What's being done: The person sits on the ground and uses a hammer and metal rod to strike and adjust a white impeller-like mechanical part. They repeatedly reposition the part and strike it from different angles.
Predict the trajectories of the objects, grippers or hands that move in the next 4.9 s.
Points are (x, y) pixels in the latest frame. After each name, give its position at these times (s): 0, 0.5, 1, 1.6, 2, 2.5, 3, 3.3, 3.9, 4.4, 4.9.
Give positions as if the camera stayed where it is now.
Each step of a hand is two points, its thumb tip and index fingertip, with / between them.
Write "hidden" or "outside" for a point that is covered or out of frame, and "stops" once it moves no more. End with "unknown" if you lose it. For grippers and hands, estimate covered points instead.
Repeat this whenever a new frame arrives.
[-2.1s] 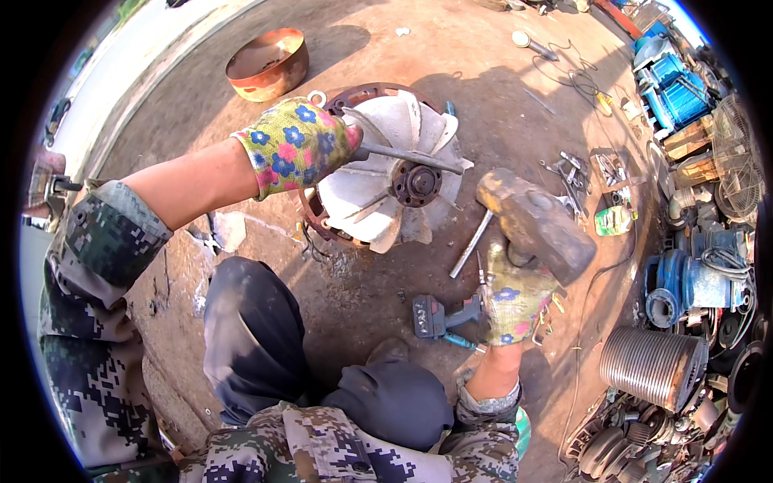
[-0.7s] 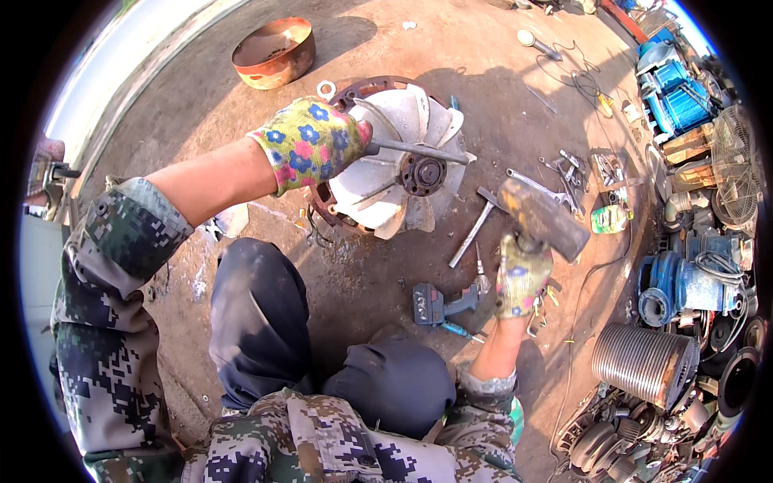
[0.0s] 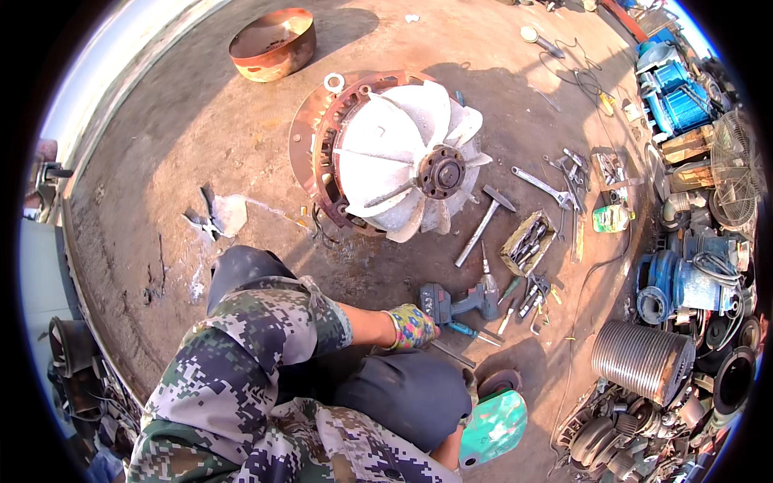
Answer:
sledge hammer: (469, 384) (482, 360) (455, 379) (422, 400) stops
metal chisel rod: (449, 351) hidden hidden (464, 359) stops
white finned impeller: (411, 161) (411, 161) (420, 181) (398, 189) (396, 196) (328, 160) (321, 118) (321, 102) (326, 104) (334, 95) (351, 77)
left hand: (423, 338)/(423, 334) (410, 245)/(440, 225) (423, 111)/(397, 86) (393, 115)/(391, 100) (379, 119)/(386, 97) (322, 77)/(330, 70) (332, 49)/(326, 66) (340, 51)/(346, 42) stops
right hand: (453, 387)/(452, 385) (487, 343)/(487, 343) (471, 219)/(455, 216) (456, 264)/(429, 259) (397, 234)/(415, 229) (384, 229)/(372, 226) (361, 193)/(363, 203) (346, 191)/(352, 201) (355, 195)/(358, 201) (382, 185)/(377, 192) (305, 63)/(356, 76)

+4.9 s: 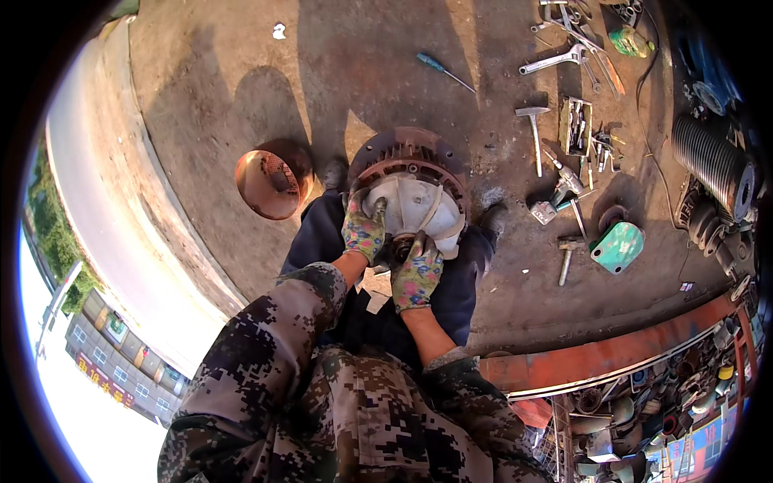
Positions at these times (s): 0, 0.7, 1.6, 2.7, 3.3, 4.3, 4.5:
white finned impeller: (411, 217) (408, 221) (445, 209) (468, 182) (492, 186) (489, 194) (489, 194)
left hand: (380, 201)/(366, 187) (375, 201)/(361, 189) (440, 183)/(421, 168) (477, 153)/(470, 125) (456, 155)/(452, 136) (390, 213)/(377, 203) (376, 265)/(368, 260)
right hand: (396, 252)/(421, 229) (476, 230)/(495, 216) (493, 202)/(488, 194) (501, 213)/(490, 204) (500, 227)/(493, 221) (512, 320)/(507, 314) (501, 345)/(497, 338)

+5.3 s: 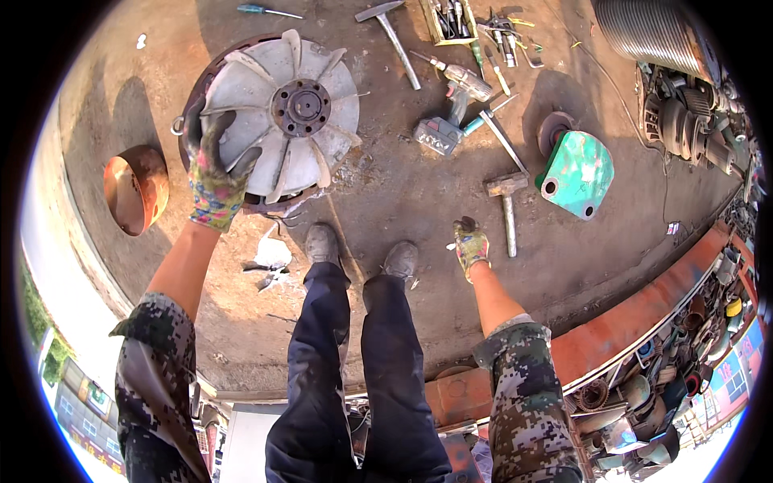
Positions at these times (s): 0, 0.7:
metal chisel rod: (505, 142) (483, 139)
left hand: (260, 146)/(234, 111) (233, 129)/(212, 89)
right hand: (459, 219)/(464, 216) (492, 169)/(495, 156)

